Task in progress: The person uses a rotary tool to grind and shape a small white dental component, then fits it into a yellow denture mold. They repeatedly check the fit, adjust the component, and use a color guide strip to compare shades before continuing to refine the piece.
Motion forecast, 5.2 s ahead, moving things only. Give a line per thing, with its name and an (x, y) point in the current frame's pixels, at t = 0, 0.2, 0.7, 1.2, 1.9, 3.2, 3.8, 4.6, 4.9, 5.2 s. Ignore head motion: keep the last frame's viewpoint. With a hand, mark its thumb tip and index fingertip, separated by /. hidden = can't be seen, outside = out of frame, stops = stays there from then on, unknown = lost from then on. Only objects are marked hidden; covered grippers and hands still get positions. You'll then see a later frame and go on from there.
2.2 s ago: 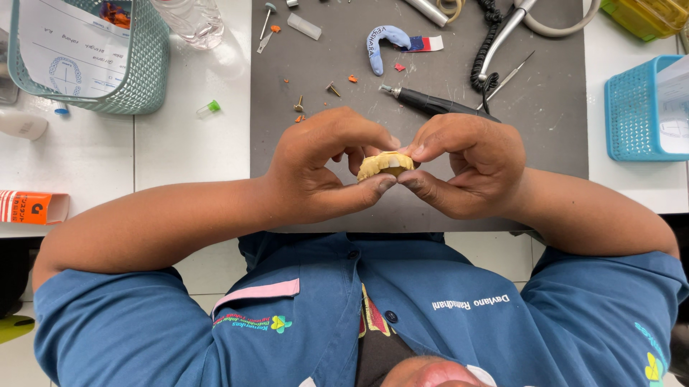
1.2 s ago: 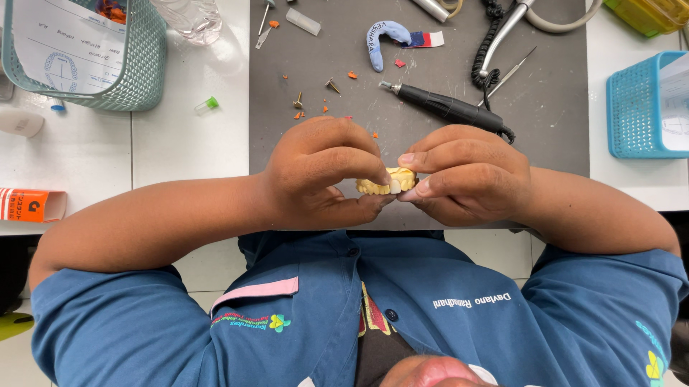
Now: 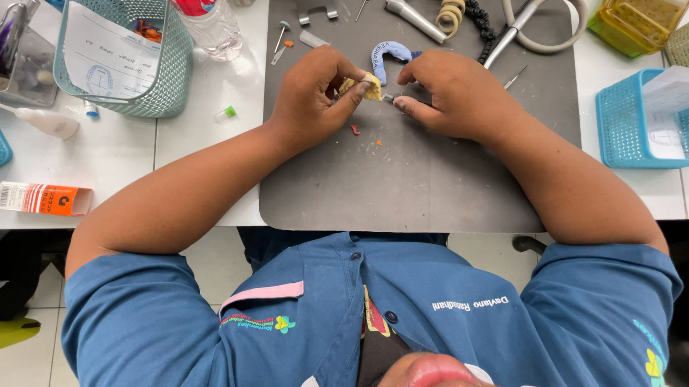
yellow dental model: (366, 87) (366, 88) (371, 78) (376, 85) (362, 116) stops
small brown disc bur: (331, 103) (331, 103) (331, 103) (331, 103) (331, 103) (331, 103) (331, 103) (311, 104) (314, 104) (318, 105)
left hand: (364, 86)/(355, 81) (367, 88)/(354, 82) (366, 91)/(350, 89) (370, 94)/(355, 86) (373, 104)/(367, 88) (327, 98)/(321, 89) (309, 80)/(334, 77) (307, 89)/(326, 86) (308, 94)/(326, 91) (318, 97)/(318, 86)
right hand: (399, 105)/(405, 81) (400, 119)/(410, 95) (407, 128)/(425, 101) (407, 126)/(424, 99) (411, 124)/(441, 104) (407, 125)/(438, 105) stops

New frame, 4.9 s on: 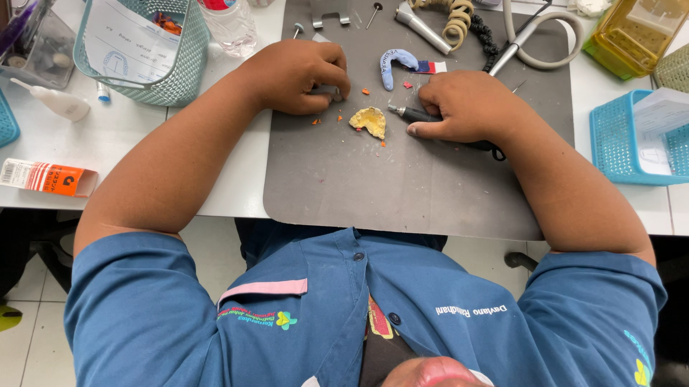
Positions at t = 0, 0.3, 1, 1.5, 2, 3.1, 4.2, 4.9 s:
yellow dental model: (369, 120) (369, 120) (369, 120) (369, 120) (369, 120) (379, 67) (382, 94) (383, 127)
blue dental arch model: (395, 60) (395, 60) (395, 60) (395, 60) (395, 60) (441, 61) (479, 93) (479, 93)
blue, red and white paper strip: (431, 67) (431, 67) (431, 67) (431, 67) (431, 67) (431, 67) (430, 72) (410, 115)
left hand: (322, 98)/(339, 96) (331, 101)/(332, 90) (336, 100)/(338, 92) (341, 107)/(344, 93) (353, 120)/(361, 95) (369, 67)/(358, 72) (377, 95)/(400, 83) (378, 111)/(390, 128)
right hand: (413, 132)/(445, 116) (414, 132)/(447, 116) (444, 146)/(448, 118) (467, 110)/(480, 96) (431, 149)/(438, 121) (438, 88)/(441, 51) (438, 81)/(444, 68) (417, 119)/(408, 108)

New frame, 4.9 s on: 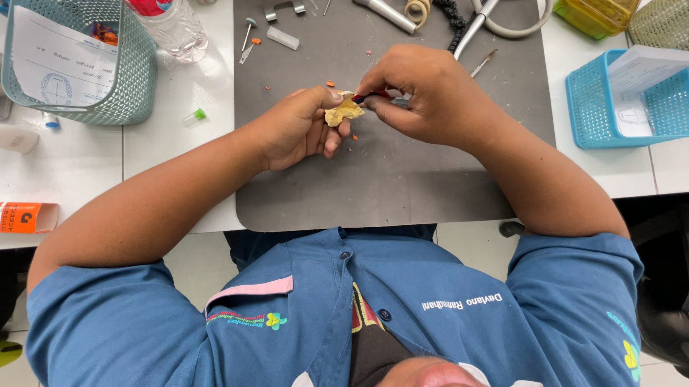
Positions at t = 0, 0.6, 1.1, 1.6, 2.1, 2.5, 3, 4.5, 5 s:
yellow dental model: (344, 110) (350, 121) (344, 115) (343, 111) (331, 100) (330, 104) (329, 106) (333, 110) (341, 104)
blue dental arch model: (420, 74) (420, 74) (420, 74) (417, 68) (315, 101) (298, 103) (302, 102) (291, 104) (293, 86)
blue, red and white paper strip: (366, 97) (352, 107) (350, 84) (343, 75) (318, 65) (316, 68) (319, 64) (317, 75) (320, 78)
left hand: (336, 94)/(351, 111) (352, 115)/(354, 128) (343, 107)/(369, 106) (338, 101)/(368, 100) (325, 89)/(347, 72) (323, 89)/(347, 73) (312, 84)/(351, 74) (300, 72)/(345, 80) (303, 77)/(348, 78)
right hand: (375, 100)/(364, 89) (361, 109)/(351, 99) (427, 62)/(424, 39) (424, 87)/(422, 47) (345, 130)/(347, 79) (340, 132)/(343, 81) (340, 130)/(340, 78) (344, 136)/(349, 90) (364, 120)/(382, 59)

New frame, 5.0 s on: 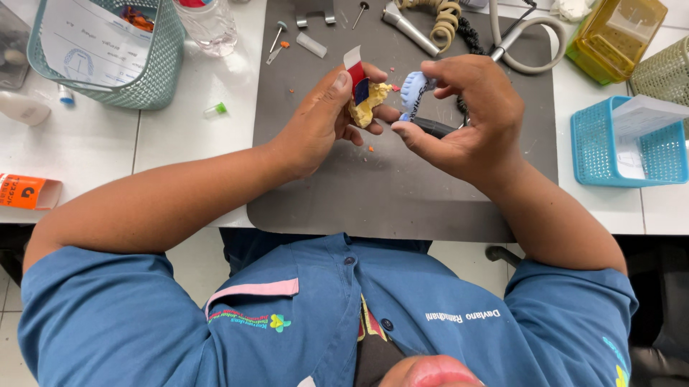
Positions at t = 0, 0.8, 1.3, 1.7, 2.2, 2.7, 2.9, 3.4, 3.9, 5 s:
yellow dental model: (368, 102) (364, 113) (366, 101) (378, 115) (371, 136) (366, 143) (366, 144) (369, 146) (366, 128) (370, 133)
small white dental crown: hidden hidden hidden (380, 121) (378, 136) (375, 143) (375, 144) (376, 146) (372, 127) (375, 133)
blue dental arch model: (413, 95) (376, 110) (379, 108) (374, 137) (365, 158) (362, 163) (363, 164) (364, 165) (366, 149) (365, 157)
blue, red and white paper strip: (356, 74) (366, 78) (386, 86) (398, 140) (399, 149) (393, 157) (401, 160) (399, 159) (395, 135) (398, 145)
left hand: (340, 71)/(381, 78) (357, 87)/(392, 84) (384, 139)/(380, 72) (378, 152)/(390, 87) (383, 165)/(390, 115) (376, 169)/(386, 126) (375, 171)/(385, 127) (375, 173)/(385, 130) (380, 160)/(383, 103) (382, 171)/(384, 104)
right hand: (395, 123)/(427, 66) (369, 137)/(393, 92) (373, 130)/(395, 100) (394, 128)/(410, 120) (396, 161)/(416, 132) (386, 159)/(390, 136) (386, 156)/(393, 141) (377, 163)/(393, 144) (377, 151)/(398, 130) (379, 159)/(397, 150)

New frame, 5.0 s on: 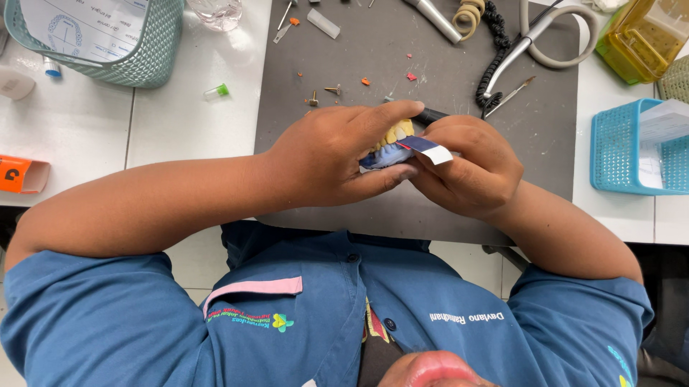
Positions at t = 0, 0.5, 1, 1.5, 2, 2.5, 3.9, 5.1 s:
yellow dental model: (395, 132) (400, 145) (397, 148) (391, 149) (391, 166) (388, 168) (373, 70) (397, 103)
small white dental crown: (401, 132) (411, 140) (402, 143) (392, 146) (387, 166) (385, 168) hidden hidden
blue dental arch model: (386, 157) (392, 166) (391, 168) (395, 165) (404, 178) (403, 179) (376, 93) (413, 122)
blue, red and white paper strip: (424, 148) (439, 152) (431, 165) (417, 163) (407, 189) (407, 193) (506, 154) (524, 85)
left hand: (404, 174)/(416, 104) (414, 184)/(425, 123) (406, 187)/(426, 137) (395, 189)/(418, 143) (389, 205)/(412, 160) (395, 205)/(420, 161) (385, 94)/(386, 53) (418, 133)/(423, 89)
right hand: (401, 160)/(423, 154) (405, 165)/(433, 153) (399, 178)/(428, 161) (407, 180)/(431, 166) (405, 191)/(431, 180) (403, 194)/(428, 180) (495, 151)/(516, 152) (405, 127)/(427, 103)

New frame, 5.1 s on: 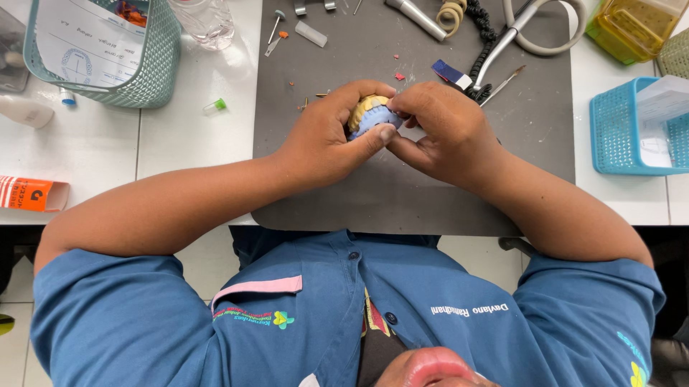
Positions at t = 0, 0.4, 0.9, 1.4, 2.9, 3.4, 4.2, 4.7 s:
yellow dental model: (367, 108) (369, 103) (373, 109) (377, 124) hidden (358, 132) (358, 132) hidden
small white dental crown: hidden hidden (370, 92) (377, 111) (386, 130) (362, 106) (376, 127) (381, 141)
blue dental arch model: (376, 120) (414, 74) (395, 63) (398, 57) stops
black rotary handpiece: (424, 103) (424, 103) (424, 103) (424, 103) (424, 103) (422, 108) (454, 127) (435, 126)
left hand: (390, 133)/(390, 93) (351, 95)/(386, 85) (352, 93)/(386, 94) (375, 115)/(393, 114) (381, 136)/(385, 126) (359, 117)/(352, 105) (377, 141)/(371, 123) (377, 150)/(375, 132)
right hand: (379, 129)/(393, 104) (422, 78)/(429, 51) (409, 65)/(409, 45) (385, 117)/(389, 105) (399, 122)/(389, 116) (418, 124)/(427, 96) (395, 158)/(435, 129) (380, 158)/(430, 135)

